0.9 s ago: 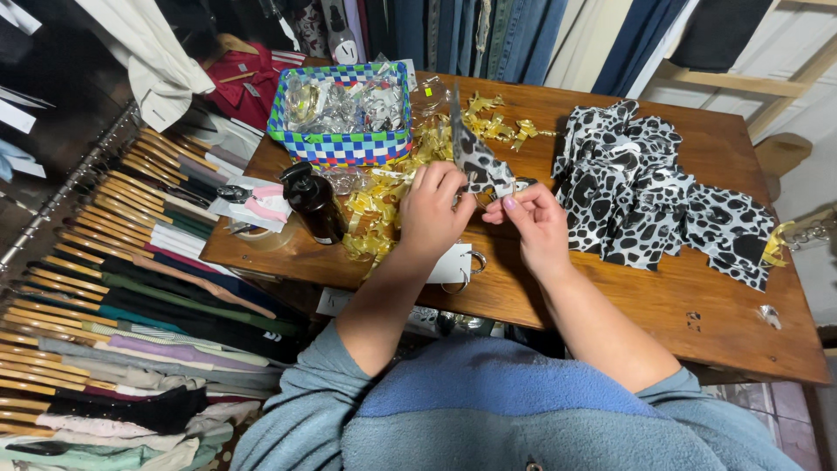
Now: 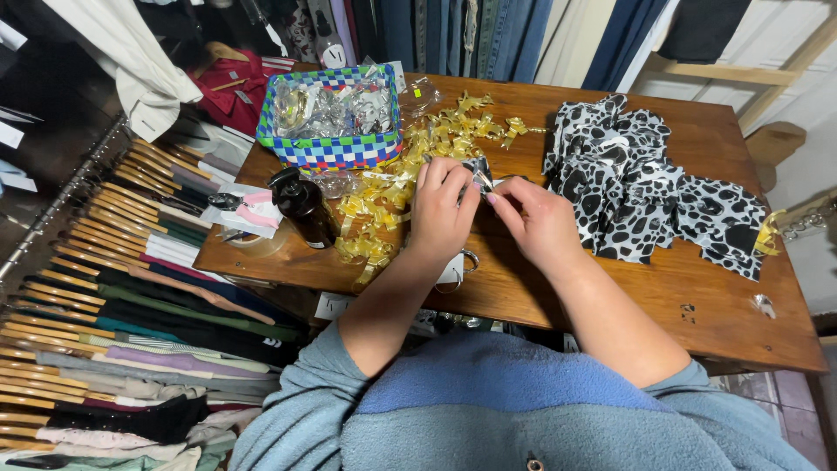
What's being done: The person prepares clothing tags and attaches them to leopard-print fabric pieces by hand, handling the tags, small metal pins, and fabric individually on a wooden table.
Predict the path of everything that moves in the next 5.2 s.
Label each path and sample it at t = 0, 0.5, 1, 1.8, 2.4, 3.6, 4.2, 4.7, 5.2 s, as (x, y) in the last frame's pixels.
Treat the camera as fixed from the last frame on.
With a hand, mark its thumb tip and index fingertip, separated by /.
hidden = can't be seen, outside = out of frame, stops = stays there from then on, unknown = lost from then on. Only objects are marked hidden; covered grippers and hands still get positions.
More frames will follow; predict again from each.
leopard-print gift pouch: (479, 177) (488, 194) (489, 214) (495, 164) (503, 167) (521, 173) (488, 188) (519, 218) (525, 227)
left hand: (473, 181)/(464, 191) (488, 188)/(479, 201) (488, 189)/(473, 198) (491, 182)/(485, 189) (483, 203)/(481, 192) (493, 214)/(505, 212) (505, 232)/(513, 235) (505, 213)/(505, 201) (523, 213)/(530, 200)
right hand: (491, 197)/(493, 195) (500, 193)/(496, 190) (513, 197)/(503, 190) (516, 213)/(506, 207) (517, 216)/(516, 211) (522, 248)/(554, 261) (523, 231)/(530, 230) (534, 227)/(530, 208) (530, 223)/(532, 221)

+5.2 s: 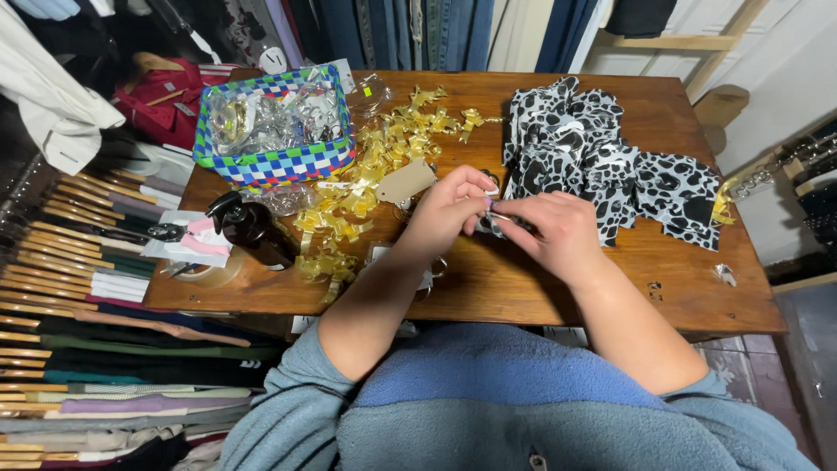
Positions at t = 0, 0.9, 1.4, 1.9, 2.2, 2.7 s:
leopard-print gift pouch: (490, 220) (600, 256) (602, 268) (567, 238) (537, 218) (542, 220)
leopard-print gift pouch with gold bow: (681, 198) (681, 198) (681, 198) (681, 198) (682, 185) (730, 158)
left hand: (487, 205)/(493, 190) (577, 254)/(554, 260) (588, 264)/(565, 265) (558, 239)/(552, 250) (530, 223)/(516, 198) (531, 240)/(520, 187)
right hand: (495, 216)/(496, 214) (649, 221)/(648, 224) (698, 216)/(687, 226) (622, 215)/(628, 223) (650, 215)/(668, 192) (717, 180)/(716, 181)

